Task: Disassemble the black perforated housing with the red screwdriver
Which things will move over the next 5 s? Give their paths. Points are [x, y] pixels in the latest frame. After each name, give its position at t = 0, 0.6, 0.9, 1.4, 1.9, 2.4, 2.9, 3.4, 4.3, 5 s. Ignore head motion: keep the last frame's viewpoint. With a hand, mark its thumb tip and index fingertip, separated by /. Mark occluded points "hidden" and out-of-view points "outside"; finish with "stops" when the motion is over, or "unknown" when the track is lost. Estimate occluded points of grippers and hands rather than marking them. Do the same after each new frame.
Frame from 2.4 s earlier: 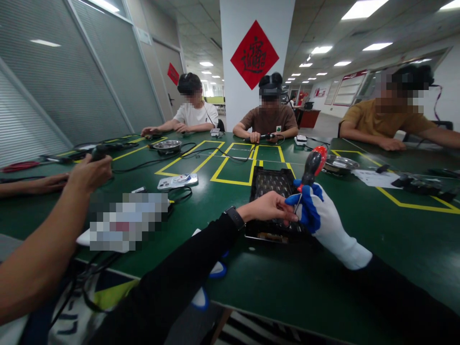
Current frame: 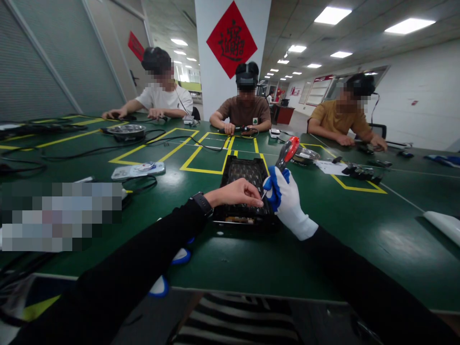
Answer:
red and black screwdriver: [281, 165] [293, 173] [288, 182] [271, 183] stops
left hand: [262, 207]/[260, 207] [262, 207]/[260, 208] [264, 194]/[259, 203] [263, 195]/[259, 197] [262, 191]/[256, 196] [261, 184]/[258, 189] [257, 179]/[255, 185] [259, 184]/[256, 188] [254, 173]/[255, 184] [254, 172]/[254, 197]
right hand: [277, 170]/[275, 176] [299, 165]/[291, 169] [285, 174]/[282, 183] [274, 177]/[272, 174] [261, 189]/[255, 187] [264, 186]/[262, 182] [267, 182]/[265, 182] [264, 186]/[261, 185] [255, 214]/[254, 212] [253, 215]/[253, 209]

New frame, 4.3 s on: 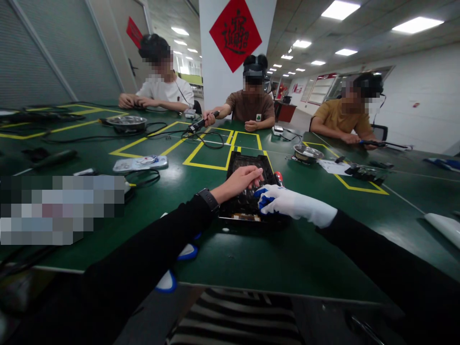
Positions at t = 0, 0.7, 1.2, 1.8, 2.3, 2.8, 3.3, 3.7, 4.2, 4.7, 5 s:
red and black screwdriver: [280, 179] [280, 179] [280, 179] [280, 179] [282, 185] [281, 174] [279, 156] [283, 158] [286, 160] [286, 159] [291, 162]
left hand: [263, 169]/[263, 181] [263, 169]/[262, 194] [269, 180]/[259, 211] [270, 182]/[261, 212] [271, 181]/[262, 213] [270, 178]/[269, 193] [271, 204]/[268, 205] [271, 207]/[266, 205] [270, 203]/[264, 202] stops
right hand: [262, 212]/[261, 210] [260, 213]/[259, 207] [261, 211]/[258, 209] [276, 182]/[275, 178] [277, 188]/[288, 185] unknown

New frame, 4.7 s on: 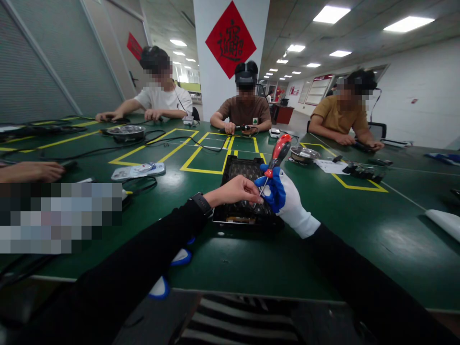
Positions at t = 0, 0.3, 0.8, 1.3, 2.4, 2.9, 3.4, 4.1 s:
right hand: [277, 168]/[267, 169] [270, 176]/[266, 173] [268, 173]/[265, 170] [269, 172]/[268, 177] [270, 173]/[265, 175] [270, 174]/[265, 173] [270, 175]/[266, 170] [268, 179]/[265, 173]

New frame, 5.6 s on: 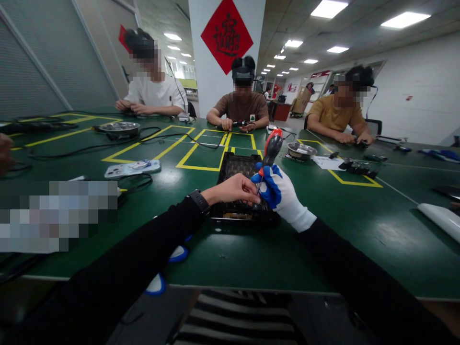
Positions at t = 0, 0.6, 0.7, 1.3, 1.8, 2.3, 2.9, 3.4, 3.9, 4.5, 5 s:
red and black screwdriver: [270, 158] [269, 159] [272, 159] [273, 158] [268, 159] [275, 160] [273, 158] [269, 139] [195, 183] [210, 173] [210, 174]
black perforated housing: [244, 186] [244, 186] [244, 186] [244, 186] [244, 186] [244, 186] [244, 186] [244, 186] [244, 189] [303, 202] [357, 200]
left hand: [260, 203]/[255, 204] [260, 204]/[256, 204] [260, 204]/[256, 205] [260, 204]/[255, 204] [260, 202]/[255, 203] [260, 202]/[257, 202] [260, 202]/[256, 203] [259, 164]/[256, 174] [194, 194]/[189, 204] [215, 179]/[202, 184] [212, 179]/[205, 183]
right hand: [266, 169]/[261, 169] [265, 171]/[261, 168] [267, 168]/[262, 169] [268, 166]/[261, 171] [260, 181]/[257, 167] [267, 168]/[265, 172] [272, 169]/[259, 167] [290, 153]/[279, 151] [263, 187]/[269, 188] [327, 203]/[324, 207] [379, 202]/[375, 203]

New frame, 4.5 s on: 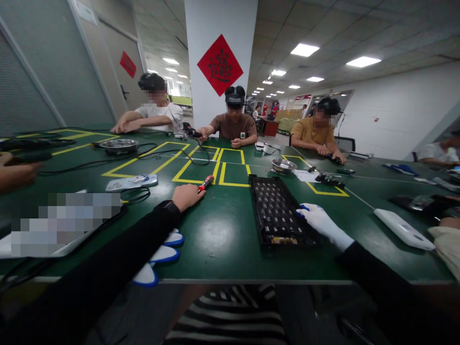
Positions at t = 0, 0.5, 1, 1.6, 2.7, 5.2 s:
black perforated housing: [280, 209] [322, 206] [327, 201] [325, 201] [324, 201] [280, 201]
right hand: [300, 210]/[298, 213] [340, 208]/[339, 209] unknown

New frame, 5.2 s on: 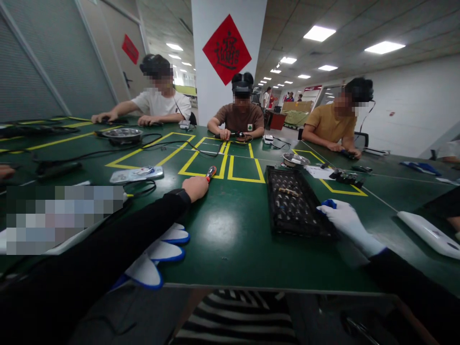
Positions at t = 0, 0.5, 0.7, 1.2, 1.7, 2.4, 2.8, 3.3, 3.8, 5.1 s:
red and black screwdriver: [209, 176] [212, 175] [215, 175] [213, 175] [214, 175] [250, 159] [283, 184] [289, 192] hidden [274, 188]
black perforated housing: [295, 200] [242, 201] [243, 202] [242, 198] [242, 198] [242, 198] [242, 198] [244, 197] [244, 192] [244, 203]
left hand: [209, 183]/[203, 187] [211, 180]/[207, 184] [213, 180]/[209, 184] [214, 179]/[208, 184] [215, 178]/[208, 184] [242, 168]/[234, 171] [226, 184]/[212, 190] [220, 191]/[215, 202] [220, 188]/[214, 199] [233, 194]/[235, 191]
right hand: [321, 208]/[326, 215] [265, 204]/[269, 199] [267, 201]/[272, 198] [267, 200]/[255, 213] [266, 203]/[248, 208] [266, 175]/[267, 163] [294, 172]/[284, 174] [304, 181]/[293, 180] unknown

